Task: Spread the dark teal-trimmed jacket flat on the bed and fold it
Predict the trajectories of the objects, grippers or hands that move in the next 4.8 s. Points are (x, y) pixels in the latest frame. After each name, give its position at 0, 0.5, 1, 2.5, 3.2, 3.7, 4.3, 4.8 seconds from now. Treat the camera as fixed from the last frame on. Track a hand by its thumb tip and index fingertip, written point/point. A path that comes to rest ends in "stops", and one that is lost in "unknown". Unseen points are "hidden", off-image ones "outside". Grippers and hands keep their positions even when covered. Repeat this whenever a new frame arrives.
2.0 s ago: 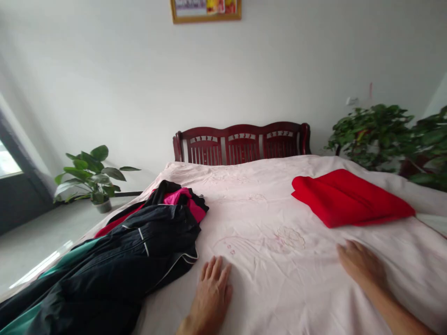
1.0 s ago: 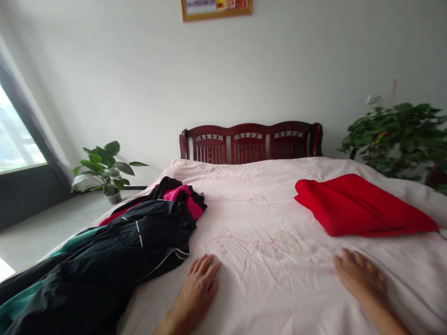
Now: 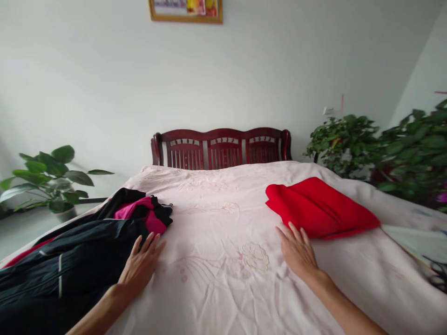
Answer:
dark jacket with teal trim: (52, 274) (52, 274) (63, 260) (37, 316) (157, 301) (165, 284) (206, 259) (205, 263)
left hand: (150, 257)/(165, 245) (149, 236)/(159, 228) (143, 223)/(149, 218) (193, 225)/(197, 223) unknown
right hand: (286, 242)/(276, 230) (288, 227)/(277, 223) (288, 229)/(277, 223) (282, 243)/(275, 237) (243, 230)/(240, 230) (233, 220)/(230, 219) (255, 246)/(251, 237) (254, 250)/(251, 240)

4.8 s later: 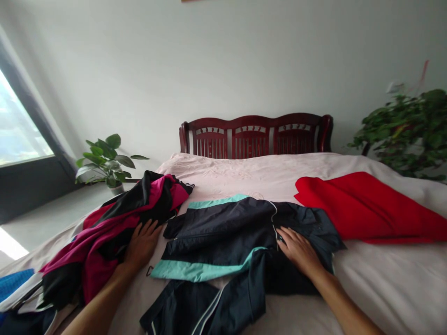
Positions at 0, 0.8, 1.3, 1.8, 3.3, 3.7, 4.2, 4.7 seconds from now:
dark jacket with teal trim: (230, 242) (230, 242) (233, 238) (244, 244) (231, 223) (231, 234) stops
left hand: (156, 237)/(163, 227) (154, 230)/(160, 225) (193, 209)/(186, 208) (208, 236)/(214, 237) (188, 170)/(181, 167) (193, 222)/(193, 213) (177, 240)/(179, 227) (168, 250)/(170, 239)
right hand: (279, 240)/(276, 230) (280, 240)/(276, 230) (281, 241)/(276, 232) (290, 220)/(282, 215) unknown

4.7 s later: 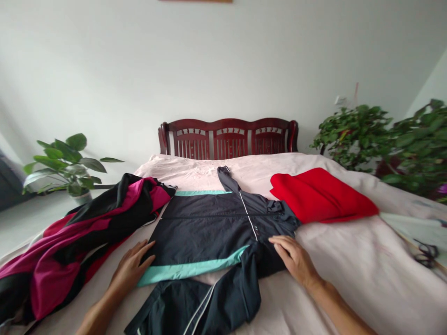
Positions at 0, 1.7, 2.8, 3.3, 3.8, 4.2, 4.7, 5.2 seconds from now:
dark jacket with teal trim: (215, 233) (213, 228) (215, 225) (214, 226) (214, 225) (213, 225) (212, 224) (214, 229)
left hand: (153, 254)/(154, 242) (155, 262)/(157, 250) (157, 234)/(152, 236) (156, 236)/(152, 237) (206, 256)/(213, 242) (205, 256)/(208, 238) (188, 245)/(187, 232) (234, 206)/(240, 200)

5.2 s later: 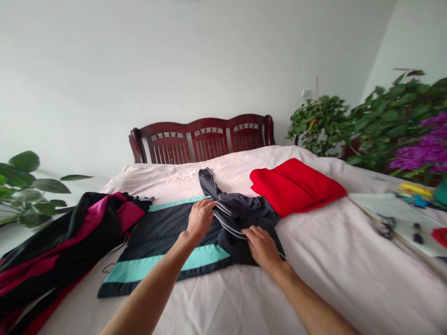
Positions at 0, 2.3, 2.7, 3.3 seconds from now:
left hand: (212, 212)/(218, 204) (113, 269)/(105, 270) (110, 264)/(107, 272) (109, 266)/(104, 260)
right hand: (251, 237)/(241, 232) (269, 231)/(262, 229) (266, 236)/(253, 226) (263, 247)/(254, 250)

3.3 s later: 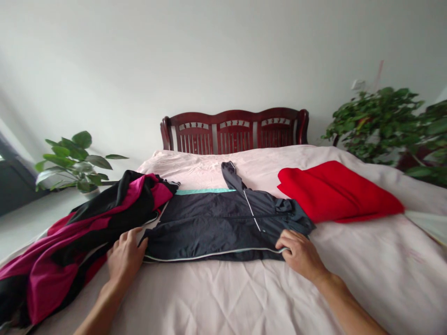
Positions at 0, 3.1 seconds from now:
dark jacket with teal trim: (223, 226) (228, 244)
right hand: (290, 249)/(280, 251) (295, 244)/(291, 244)

